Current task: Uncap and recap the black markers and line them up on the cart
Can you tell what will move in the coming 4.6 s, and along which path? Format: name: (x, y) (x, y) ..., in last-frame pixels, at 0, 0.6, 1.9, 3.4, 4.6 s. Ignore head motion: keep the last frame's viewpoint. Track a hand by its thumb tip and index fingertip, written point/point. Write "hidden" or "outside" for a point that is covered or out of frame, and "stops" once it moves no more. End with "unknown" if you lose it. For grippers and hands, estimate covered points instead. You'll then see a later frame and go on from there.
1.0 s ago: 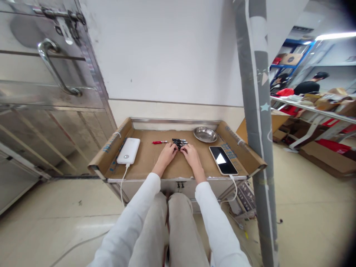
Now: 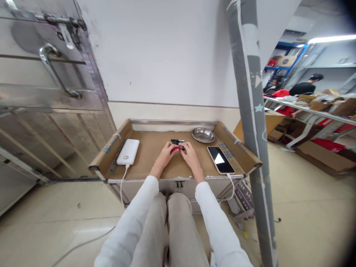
left hand: (176, 149)/(178, 146) (174, 146)/(172, 141) (168, 143)/(168, 140) (168, 148)/(170, 148) (169, 152)/(173, 151)

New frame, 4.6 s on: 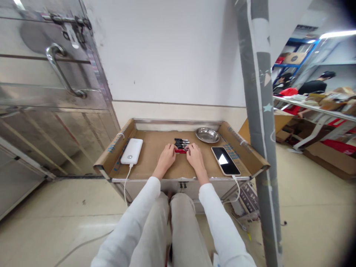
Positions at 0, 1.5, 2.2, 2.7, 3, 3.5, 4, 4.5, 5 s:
red marker pen: (181, 151) (181, 149) (181, 147) (164, 144) stops
black marker pen: (181, 148) (181, 148) (181, 148) (181, 148) (183, 148) (183, 149) (183, 148) (165, 146) (162, 146)
left hand: (173, 151)/(177, 150) (180, 149)/(183, 147) (183, 149)/(183, 148) (167, 144)/(169, 144) (177, 147)/(178, 148) (181, 149)/(183, 149) (182, 150)/(181, 150) (168, 147)/(168, 147) (176, 148)/(178, 147)
right hand: (190, 150)/(186, 149) (186, 149)/(182, 149) (190, 147)/(186, 145) (190, 150)/(186, 148) (188, 149)/(186, 149) (185, 150)/(183, 150) (191, 147)/(189, 147) (185, 149)/(180, 143) (187, 148)/(185, 145)

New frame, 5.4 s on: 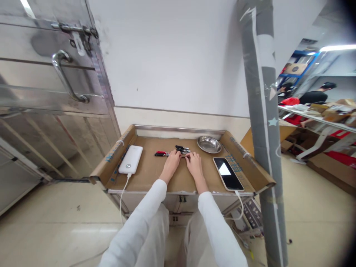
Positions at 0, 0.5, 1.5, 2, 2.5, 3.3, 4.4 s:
black marker pen: (183, 155) (183, 155) (183, 156) (183, 157) (181, 161) (165, 156) (161, 157)
left hand: (180, 156)/(181, 156) (180, 157)/(182, 158) (181, 158)/(183, 159) (181, 159)/(184, 157) (184, 162)/(185, 159) (170, 156)/(170, 155) (179, 154)/(180, 155)
right hand: (187, 157)/(186, 157) (187, 157)/(184, 158) (187, 158)/(185, 159) (185, 159)/(183, 157) (193, 156)/(190, 155) (183, 159)/(179, 151) (188, 155)/(187, 154)

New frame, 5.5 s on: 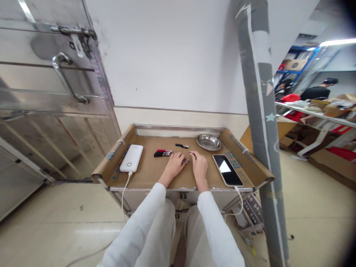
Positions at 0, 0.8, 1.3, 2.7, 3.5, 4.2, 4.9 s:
black marker pen: (180, 159) (164, 154) (160, 157) stops
black marker pen: (182, 145) (182, 145) (182, 145) (182, 145) (183, 156) (165, 155) (162, 161)
left hand: (185, 160)/(183, 159) (170, 155)/(169, 154) (173, 157)/(176, 154) (180, 153)/(183, 152) (187, 156)/(186, 156) (170, 158)/(170, 155) (177, 161)/(180, 162)
right hand: (192, 153)/(190, 153) (182, 156)/(179, 146) (186, 152)/(183, 149) (187, 153)/(183, 152) (193, 154)/(188, 153) (201, 161)/(204, 150) (216, 166)/(233, 166)

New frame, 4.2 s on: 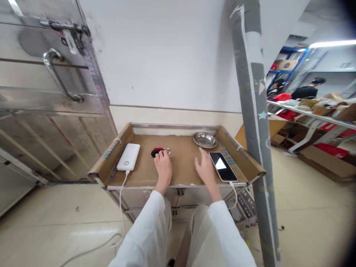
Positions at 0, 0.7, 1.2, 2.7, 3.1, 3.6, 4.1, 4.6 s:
black marker pen: (163, 154) (160, 159) (160, 157) (178, 142) (176, 146) stops
left hand: (167, 156)/(167, 153) (175, 159)/(177, 160) (163, 159)/(161, 156) (178, 141)/(178, 136) (172, 145)/(174, 144) (176, 156)/(176, 152) (174, 150)/(173, 149) (160, 156)/(159, 153)
right hand: (198, 159)/(201, 148) (212, 163)/(229, 163) (221, 159)/(231, 157) unknown

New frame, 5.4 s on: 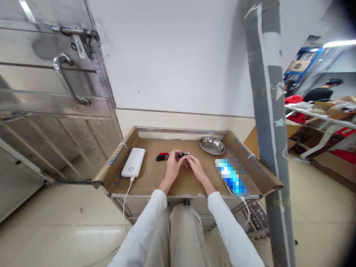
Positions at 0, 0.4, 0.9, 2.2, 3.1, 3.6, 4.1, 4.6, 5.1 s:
black marker pen: (162, 159) (162, 159) (162, 159) (164, 161) (184, 162) (180, 158) stops
left hand: (184, 157)/(181, 152) (174, 148)/(171, 146) (181, 160)/(181, 159) (165, 161)/(164, 158) (184, 162)/(184, 157) (178, 156)/(178, 152) (175, 156)/(176, 152) stops

